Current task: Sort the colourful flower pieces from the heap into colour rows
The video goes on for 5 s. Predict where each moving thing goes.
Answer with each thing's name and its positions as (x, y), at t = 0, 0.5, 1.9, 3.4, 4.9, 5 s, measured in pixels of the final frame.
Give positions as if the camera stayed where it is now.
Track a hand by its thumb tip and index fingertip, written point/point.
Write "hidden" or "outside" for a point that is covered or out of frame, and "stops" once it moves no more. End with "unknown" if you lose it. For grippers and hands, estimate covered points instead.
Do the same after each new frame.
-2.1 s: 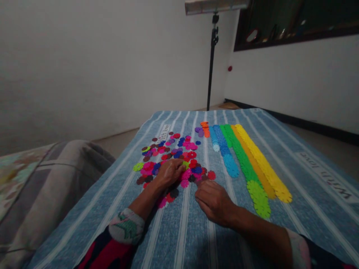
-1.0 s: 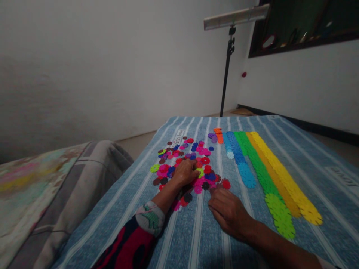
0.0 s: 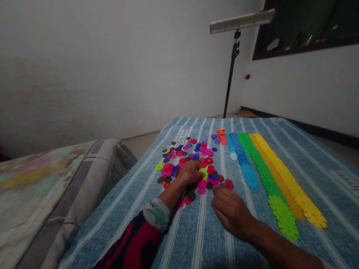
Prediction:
lime green flower piece: (204, 173) (204, 172) (290, 220) hidden hidden hidden
lime green flower piece: (159, 167) (159, 167) (159, 167) (160, 169) (160, 156) (161, 154)
left hand: (202, 175)/(199, 173) (203, 174)/(199, 170) (213, 178)/(208, 182) (162, 171)/(160, 168) (160, 154)/(160, 156) (163, 156)/(163, 158)
right hand: (216, 205)/(214, 212) (217, 203)/(213, 208) (298, 219)/(288, 218) (283, 236)/(269, 221) (224, 216)/(216, 216) (224, 216)/(215, 217)

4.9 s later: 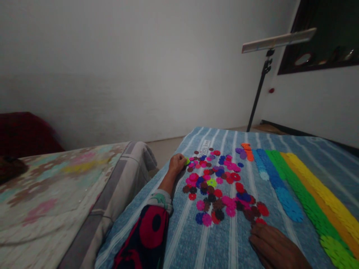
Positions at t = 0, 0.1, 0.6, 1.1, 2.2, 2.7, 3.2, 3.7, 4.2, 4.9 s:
lime green flower piece: (187, 161) (187, 160) (186, 156) (191, 152) (280, 211) (279, 212) (283, 219) (325, 250) outside hidden
left hand: (185, 159)/(185, 162) (188, 162)/(187, 164) (188, 157)/(186, 160) (193, 152)/(191, 152) (262, 203)/(269, 208) (264, 206)/(267, 213) (265, 211)/(264, 219) (267, 223)/(260, 232) (266, 224)/(260, 233) (263, 225)/(260, 234)
right hand: (264, 243)/(253, 241) (264, 243)/(251, 241) (256, 237)/(253, 244) (256, 231)/(252, 237) (270, 209)/(264, 199) (270, 212)/(264, 202) (270, 215)/(263, 206) unknown

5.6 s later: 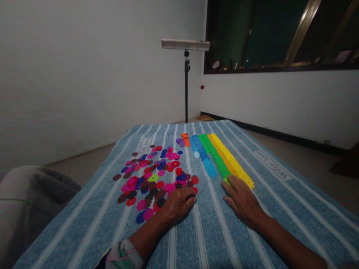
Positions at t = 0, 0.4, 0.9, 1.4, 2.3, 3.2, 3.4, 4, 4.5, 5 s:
left hand: (194, 199)/(192, 206) (194, 199)/(192, 206) (193, 198)/(192, 205) (194, 198)/(193, 204) (194, 197)/(194, 203) (228, 194)/(226, 189) (229, 195)/(226, 189) (228, 195)/(227, 190) (227, 195)/(228, 193) (227, 196)/(229, 197)
right hand: (226, 196)/(222, 184) (226, 190)/(221, 185) (224, 186)/(219, 184) (229, 183)/(225, 174) (235, 192)/(239, 181) (233, 195)/(239, 182) (234, 196)/(239, 182) (233, 196)/(236, 183) (233, 195)/(235, 184) (235, 195)/(233, 190)

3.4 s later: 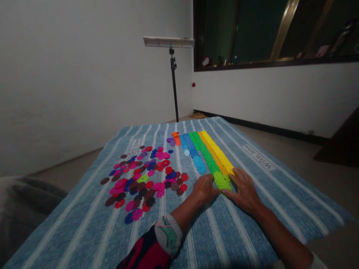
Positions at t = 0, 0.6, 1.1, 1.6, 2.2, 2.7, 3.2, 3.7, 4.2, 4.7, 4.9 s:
stack of lime green flower pieces: (223, 182) (223, 182) (222, 183) (222, 184) (222, 180) (233, 160) (228, 151) (225, 151) (226, 154) stops
left hand: (218, 190)/(215, 184) (216, 191)/(216, 185) (216, 190)/(217, 188) (216, 191)/(218, 192) (217, 188)/(217, 187) (218, 186)/(219, 184) (216, 186)/(218, 185) (215, 185)/(217, 184) (187, 180)/(188, 182) (145, 188)/(149, 187) (149, 190)/(151, 190)
right hand: (223, 190)/(228, 176) (222, 190)/(225, 178) (221, 189)/(223, 179) (223, 190)/(221, 185) (222, 184)/(219, 183) (231, 161)/(230, 160) (225, 149)/(226, 149) (224, 148)/(229, 151) (201, 161)/(201, 163) (186, 189)/(184, 192) (187, 188)/(185, 190)

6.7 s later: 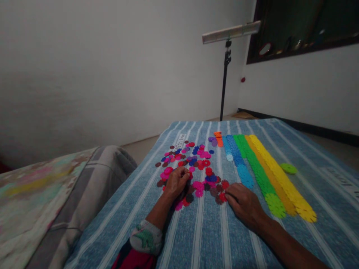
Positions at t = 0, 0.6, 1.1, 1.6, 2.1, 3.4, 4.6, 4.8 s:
left hand: (189, 174)/(188, 178) (195, 176)/(196, 179) (197, 177)/(199, 180) (207, 170)/(209, 172) (210, 168)/(205, 171) (213, 167)/(213, 169) (221, 169)/(224, 169) (221, 170)/(223, 170)

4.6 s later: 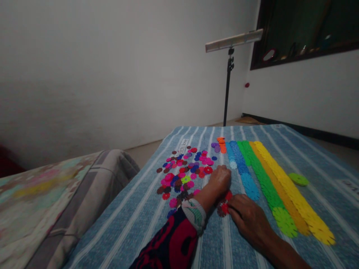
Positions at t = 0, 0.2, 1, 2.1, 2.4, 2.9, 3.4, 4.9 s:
red flower piece: hidden hidden (208, 161) hidden hidden (224, 151) stops
left hand: (225, 177)/(228, 177) (224, 178)/(227, 178) (207, 166)/(210, 164) (223, 152)/(226, 153) (222, 150)/(226, 148) (218, 152)/(221, 153) (210, 153)/(214, 153) (219, 190)/(218, 190)

